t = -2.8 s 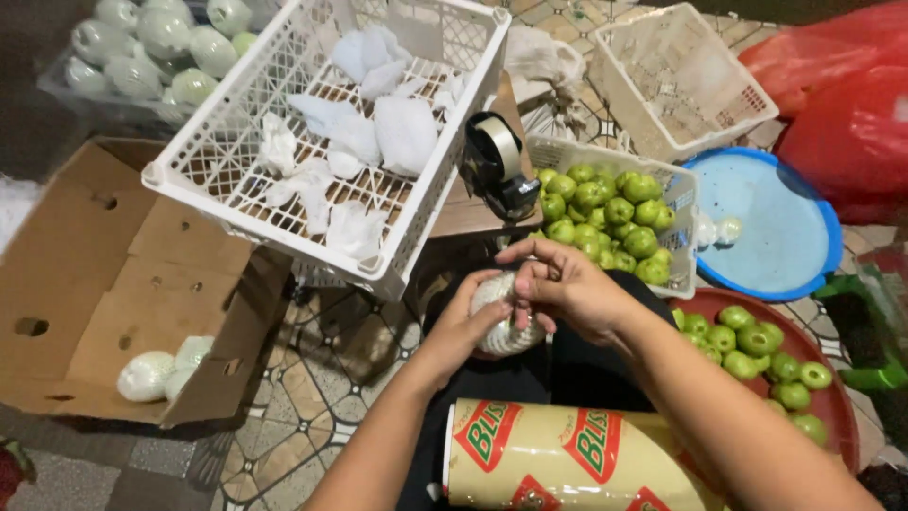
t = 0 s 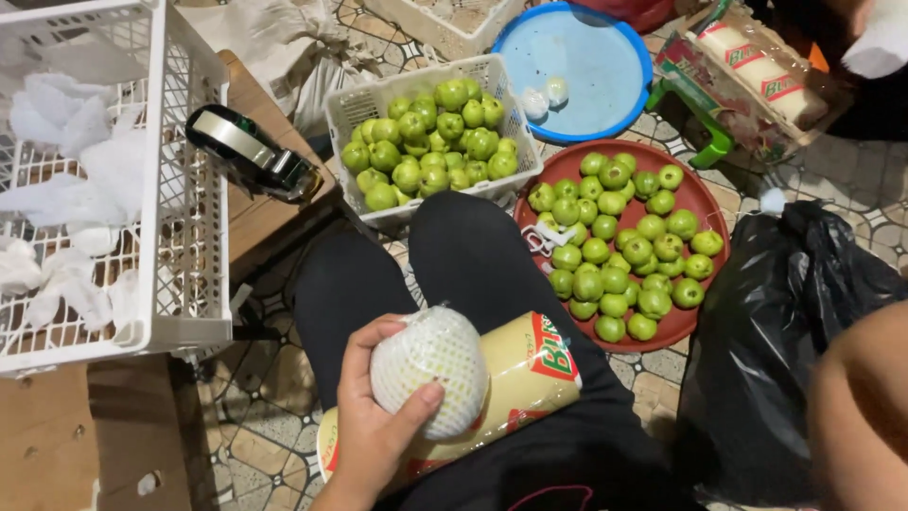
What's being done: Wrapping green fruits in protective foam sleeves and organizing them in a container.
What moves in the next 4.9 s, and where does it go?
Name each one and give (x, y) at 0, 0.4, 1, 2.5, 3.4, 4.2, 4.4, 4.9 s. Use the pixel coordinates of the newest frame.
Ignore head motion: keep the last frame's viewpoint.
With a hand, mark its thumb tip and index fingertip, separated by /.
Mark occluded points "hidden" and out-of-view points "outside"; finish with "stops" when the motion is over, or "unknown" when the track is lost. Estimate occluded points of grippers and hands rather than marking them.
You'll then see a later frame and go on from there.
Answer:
green guava in white foam net and film: (428, 372) (437, 378) (452, 403) (452, 401) (462, 409) (455, 413) (451, 412) (434, 435)
left hand: (436, 388)/(401, 333) (466, 422)/(416, 346) (485, 447)/(425, 349) (483, 439)/(429, 335) (496, 459)/(434, 328) (494, 444)/(462, 360) (494, 439)/(453, 357) (480, 437)/(456, 376)

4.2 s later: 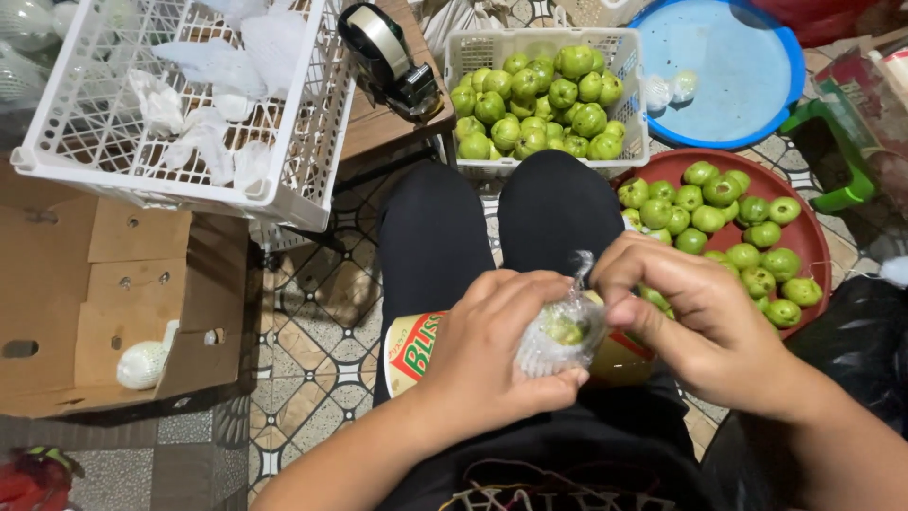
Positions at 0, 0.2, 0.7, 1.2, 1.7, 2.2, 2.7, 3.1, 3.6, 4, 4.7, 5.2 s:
green guava in white foam net and film: (556, 335) (550, 334) (525, 352) (542, 344) (536, 354) (542, 375) (629, 343) (592, 297) (590, 337) (579, 297) (562, 293) (427, 251)
left hand: (579, 379)/(569, 293) (583, 374)/(557, 289) (560, 372)/(547, 312) (572, 370)/(559, 294) (509, 333)/(534, 282) (513, 312)/(492, 310) (555, 338)/(535, 334) (517, 275)/(520, 293) (566, 335)/(562, 371) (554, 326)/(551, 313) (517, 338)/(504, 319) (380, 257)/(428, 223)
right hand: (615, 305)/(614, 320) (592, 284)/(590, 295) (509, 320)/(501, 306) (580, 319)/(591, 314) (515, 310)/(510, 311) (544, 445)/(523, 312) (646, 263)/(554, 287) (608, 356)/(611, 232) (574, 267)/(535, 290) (593, 229)/(550, 248) (578, 229)/(532, 242) (435, 89)/(443, 98)

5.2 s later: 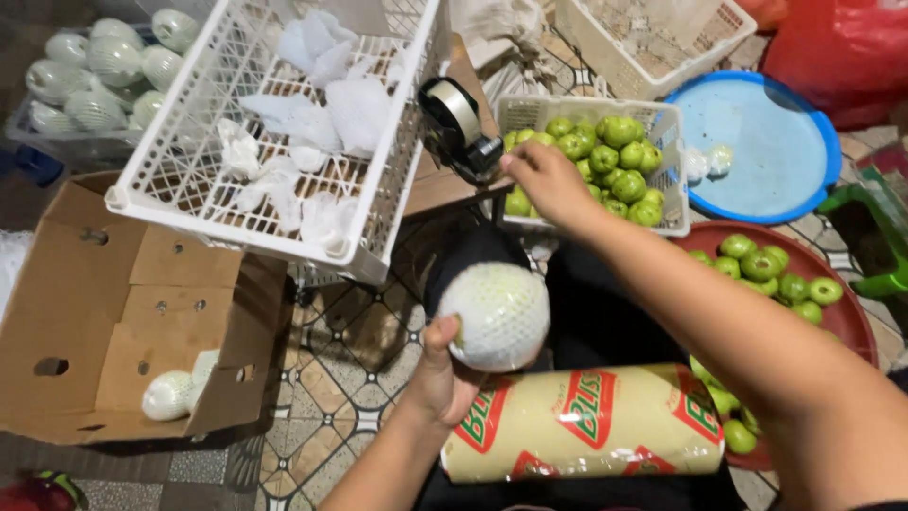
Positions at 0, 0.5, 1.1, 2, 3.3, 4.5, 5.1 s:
green guava in white foam net and film: (494, 317) (508, 332) (512, 333) (534, 343) (563, 351) (512, 356) (152, 378)
yellow Bliss cling film roll: (582, 423) (582, 423) (582, 423) (582, 423) (582, 423) (582, 423) (559, 419)
strip of clear tape: hidden hidden (494, 146) (521, 205) (572, 337) hidden hidden
left hand: (453, 322)/(491, 287) (482, 333)/(485, 280) (485, 330)/(492, 281) (516, 335)/(525, 286) (564, 358)/(563, 303) (490, 375)/(493, 301) (187, 364)/(134, 378)
right hand: (504, 159)/(508, 166) (467, 128)/(476, 139) (493, 144)/(504, 153) (524, 207)/(518, 201) (583, 341)/(545, 255) (592, 359)/(577, 278) (595, 393)/(590, 367)

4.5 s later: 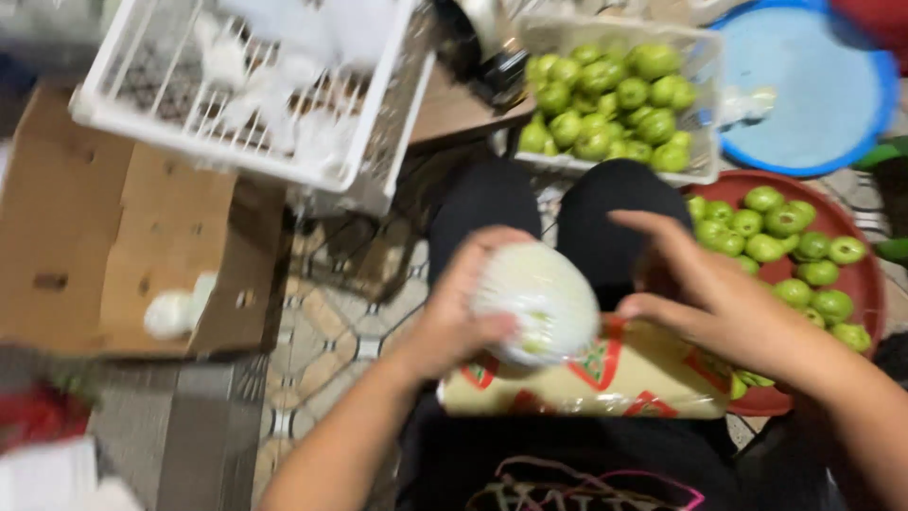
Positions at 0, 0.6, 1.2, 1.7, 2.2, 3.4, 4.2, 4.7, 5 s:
green guava in white foam net and film: (533, 302) (156, 300) (170, 216) hidden hidden hidden hidden hidden hidden
white foam net sleeve: outside outside outside outside outside outside outside (681, 169) (663, 227)
yellow Bliss cling film roll: (585, 372) (572, 366) (574, 339) (583, 328) (581, 324) (571, 303) stops
left hand: (516, 322)/(521, 241) (190, 289)/(137, 299) (107, 247)/(80, 240) (386, 31)/(351, 25) (387, 30)/(362, 35) (253, 8)/(250, 18) outside (625, 135)/(613, 148) (640, 198)/(677, 173)
right hand: (621, 310)/(613, 222) (615, 345)/(610, 318) (647, 324)/(629, 304) (647, 311)/(634, 297) (656, 305)/(636, 297) (641, 298)/(629, 295) (647, 232)/(627, 220) (806, 146)/(783, 155) (709, 193)/(710, 192)

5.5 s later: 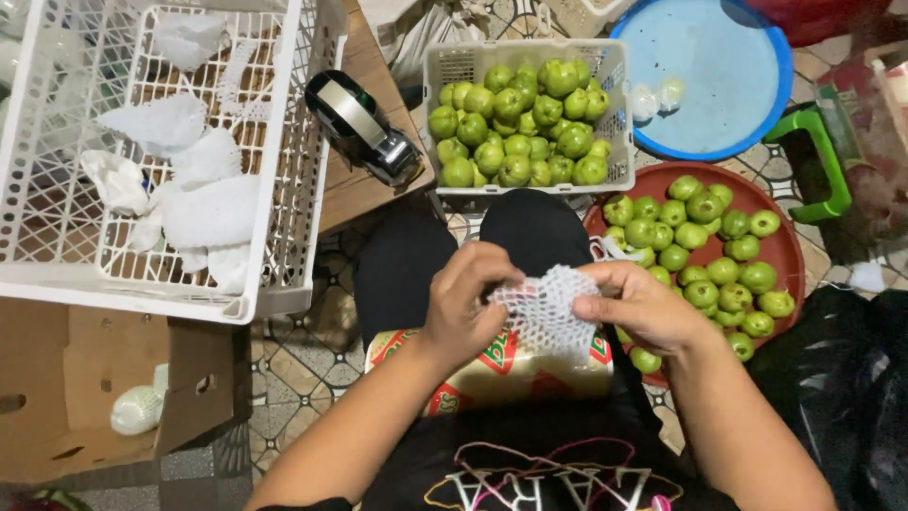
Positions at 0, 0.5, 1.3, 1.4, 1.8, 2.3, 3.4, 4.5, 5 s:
white foam net sleeve: (548, 312) (552, 300) (547, 311) (547, 314) (526, 330) (547, 314) (506, 285) (502, 270) (401, 236)
left hand: (496, 291)/(521, 278) (479, 267)/(497, 262) (500, 292)/(519, 302) (514, 298)/(521, 306) (501, 312)/(497, 322) (506, 298)/(514, 287) (500, 256)/(501, 248) (507, 276)/(500, 262) (383, 222)/(406, 203)
right hand: (566, 306)/(553, 297) (646, 351)/(638, 327) (593, 306)/(623, 304) (610, 303)/(644, 293) (572, 291)/(536, 311) (569, 285)/(586, 275) (533, 329)/(523, 281) (615, 339)/(614, 288) (595, 360)/(593, 307)

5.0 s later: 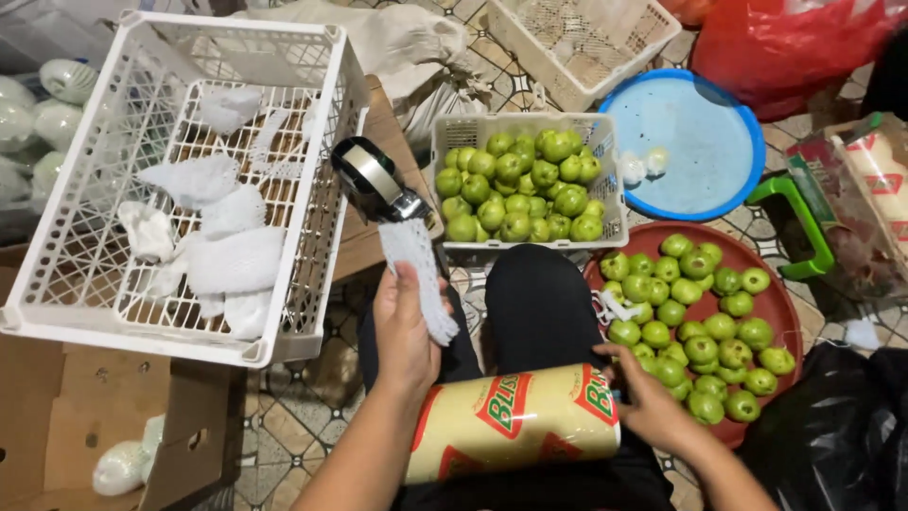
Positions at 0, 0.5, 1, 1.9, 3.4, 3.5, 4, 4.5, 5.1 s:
white foam net sleeve: (417, 277) (482, 307) (537, 319) (589, 312) (580, 293) (584, 294) (570, 295) (583, 299) (616, 385)
blue-handled knife: hidden (751, 375) (642, 316) (600, 321) (607, 362) (608, 366) (606, 370) (614, 371) (673, 339)
left hand: (400, 264)/(419, 249) (498, 295)/(505, 287) (550, 312)/(551, 316) (578, 317)/(555, 316) (553, 293)/(556, 298) (562, 297)/(563, 304) (542, 307)/(546, 302) (556, 320)/(569, 303) (624, 401)/(633, 368)
right hand: (599, 407)/(594, 353) (775, 415)/(772, 393) (628, 346)/(612, 311) (607, 345)/(589, 297) (599, 315)/(588, 285) (600, 308)/(592, 282) (590, 323)/(583, 285) (601, 316)/(595, 294) (669, 292)/(665, 276)

